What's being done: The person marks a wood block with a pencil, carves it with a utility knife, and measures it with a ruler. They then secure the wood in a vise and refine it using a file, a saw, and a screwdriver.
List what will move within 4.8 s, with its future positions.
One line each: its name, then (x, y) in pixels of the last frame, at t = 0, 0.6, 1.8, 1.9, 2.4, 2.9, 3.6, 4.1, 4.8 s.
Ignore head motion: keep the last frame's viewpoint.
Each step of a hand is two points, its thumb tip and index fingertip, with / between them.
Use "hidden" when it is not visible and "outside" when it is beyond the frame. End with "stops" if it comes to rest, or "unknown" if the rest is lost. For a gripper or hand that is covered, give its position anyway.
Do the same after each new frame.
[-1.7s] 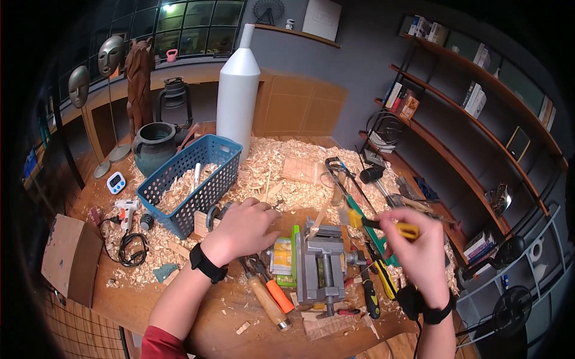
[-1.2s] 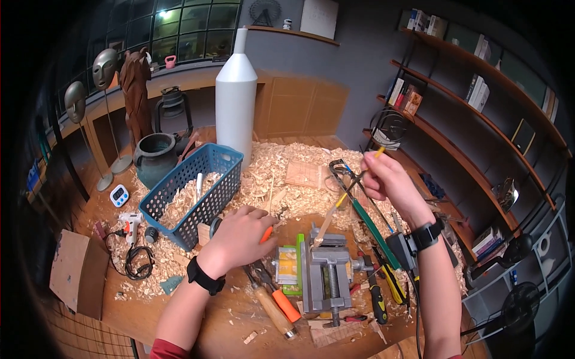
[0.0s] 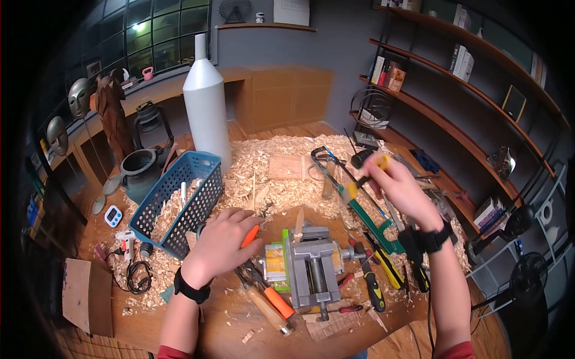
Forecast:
small yellow and black brush: (363, 180) (392, 242) stops
red-handled needle file: hidden hidden hidden hidden hidden hidden hidden (443, 240) (432, 237)
left hand: (258, 242)/(258, 219) (247, 273)/(247, 235) (232, 271)/(238, 248) (239, 287)/(247, 267) (226, 338)/(226, 315) (448, 309)/(459, 282) (434, 257)/(437, 239) (413, 282)/(423, 258) (415, 286)/(421, 260)
right hand: (369, 165)/(366, 175) (421, 257)/(419, 231) (354, 313)/(353, 305) (352, 312)/(352, 305) (405, 316)/(398, 306) (472, 279)/(435, 262) (457, 241)/(467, 227) (441, 272)/(438, 266) (428, 245)/(432, 243)

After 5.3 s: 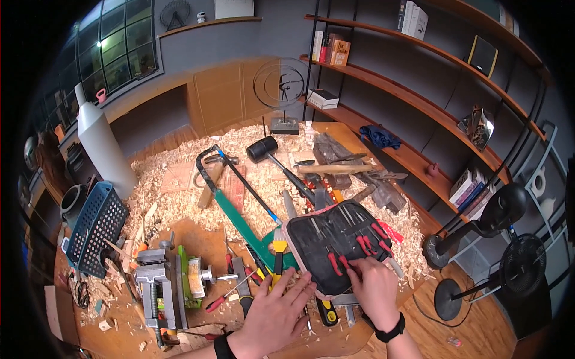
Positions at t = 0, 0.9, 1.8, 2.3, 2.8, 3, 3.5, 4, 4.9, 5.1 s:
red-handled needle file: (342, 259) outside (112, 308) (111, 296) (107, 296) (108, 287) (108, 281) (103, 290) (109, 285) (107, 283)
left hand: (305, 320)/(314, 285) (246, 352)/(261, 348) (115, 311)/(120, 308) (111, 306)/(117, 305) (114, 306)/(117, 301) stops
right hand: (353, 272)/(354, 266) outside/(269, 351) (141, 327)/(137, 310) (137, 317)/(137, 302) (133, 316)/(131, 301) (133, 310)/(132, 295) (130, 301)/(133, 288) (128, 312)/(128, 296) (137, 308)/(129, 287) (137, 306)/(125, 285)

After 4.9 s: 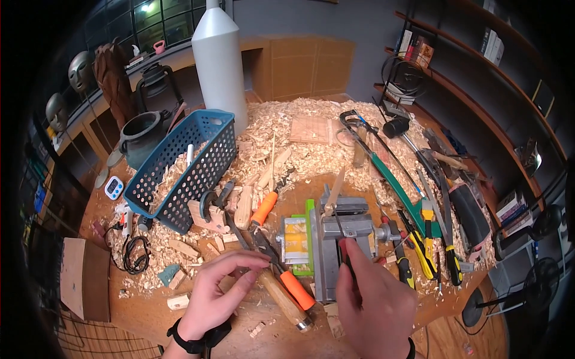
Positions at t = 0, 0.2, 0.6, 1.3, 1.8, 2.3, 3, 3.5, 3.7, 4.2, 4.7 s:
red-handled needle file: (343, 239) (346, 236) (346, 239) (341, 249) (342, 248) (353, 254) (369, 255) (350, 238) (346, 245) (443, 281) (492, 236)
left hand: (253, 275)/(264, 265) (252, 276)/(263, 264) (251, 276)/(262, 265) (252, 275)/(263, 264) (253, 277)/(262, 265) (252, 277)/(264, 266) (249, 288)/(260, 266) (248, 281)/(260, 269) (251, 279)/(264, 270) (273, 278)/(285, 258) (295, 270)/(303, 257)
right hand: (349, 273)/(352, 242) (353, 269)/(355, 239) (350, 271)/(356, 245) (345, 282)/(350, 253) (347, 281)/(348, 255) (366, 287)/(364, 260) (387, 293)/(383, 263) (363, 277)/(361, 246) (354, 283)/(355, 253) (453, 303)/(458, 279) (496, 236)/(494, 237)

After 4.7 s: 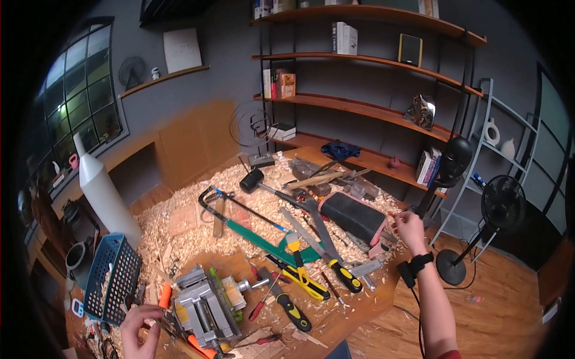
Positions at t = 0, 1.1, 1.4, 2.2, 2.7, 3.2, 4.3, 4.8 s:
small carved wooden blade: (167, 280) (167, 280) (167, 280) (168, 276) (168, 276) (128, 245) (157, 295) (155, 292)
black tool case with pink trim: (353, 218) (336, 211) (331, 218) stops
left hand: (156, 328)/(159, 320) (147, 342)/(147, 332) (164, 302)/(159, 292) (173, 288)/(171, 285) (173, 288)/(171, 284) (138, 256)/(142, 253) (170, 332)/(164, 311) (164, 326)/(162, 304)
right hand: (396, 216)/(397, 217) (357, 226)/(355, 233) (361, 236)/(360, 234) (252, 351)/(256, 350) outside (222, 343)/(211, 327) (178, 339)/(174, 339) (180, 329)/(190, 323)

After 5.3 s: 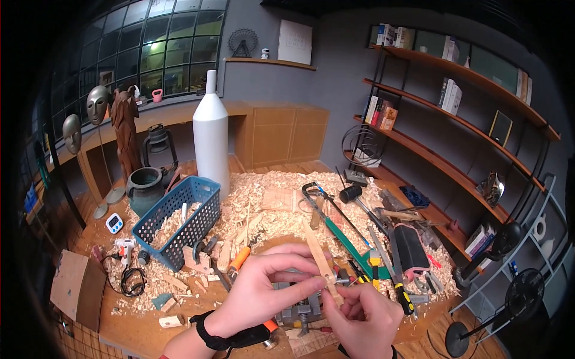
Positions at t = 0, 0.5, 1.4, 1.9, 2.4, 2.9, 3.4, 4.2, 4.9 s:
small carved wooden blade: (321, 262) (312, 262) (204, 262) (197, 296) (186, 302) (179, 299) (188, 307) (225, 309) (291, 319)
large file with yellow and black handle: (391, 269) (391, 269) (391, 269) (391, 269) (391, 269) (391, 269) (391, 269) (392, 270) (309, 292)
left hand: (315, 285)/(324, 270) (315, 268)/(317, 267) (207, 285)/(219, 293) (195, 315)/(206, 323) (187, 322)/(198, 328) (176, 317)/(186, 323) (186, 325)/(196, 329) (215, 330)/(230, 333) (278, 336)/(292, 343)
right hand: (328, 295)/(342, 293) (324, 299)/(336, 297) (353, 330)/(353, 320) (360, 313)/(365, 306) (330, 334)/(331, 327) (398, 320)/(398, 314) (399, 321)/(401, 313) (405, 288)/(408, 285) outside/(362, 340)

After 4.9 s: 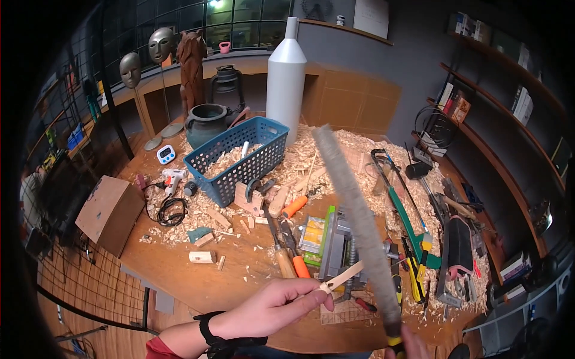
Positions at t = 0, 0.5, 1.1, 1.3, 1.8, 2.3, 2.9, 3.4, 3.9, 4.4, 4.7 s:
small carved wooden blade: (342, 277) (354, 270) (355, 272) (363, 289) (356, 277) (350, 299) (357, 300) (372, 306) (383, 300) (326, 263) (372, 234)
large file with yellow and black handle: (370, 251) (330, 267) (328, 268) (327, 265) (327, 270) (464, 236) (427, 262) stops
left hand: (321, 295)/(331, 307) (321, 294)/(330, 303) (318, 297)/(327, 307) (329, 308)/(333, 318) (318, 301)/(323, 308) (323, 315)/(331, 322) (328, 320)/(335, 322) (344, 326)/(351, 325) (352, 322)/(357, 324) (306, 290)/(318, 297) (355, 270)/(369, 276)
right hand: (393, 347)/(405, 322) (371, 350)/(376, 326) (370, 350)/(373, 328) (370, 345)/(372, 321) (367, 350)/(369, 326) (458, 296)/(467, 275) (430, 291)/(442, 275) (381, 320)/(391, 295) (355, 308)/(353, 301) (442, 255)/(441, 237) (403, 276)/(425, 236)

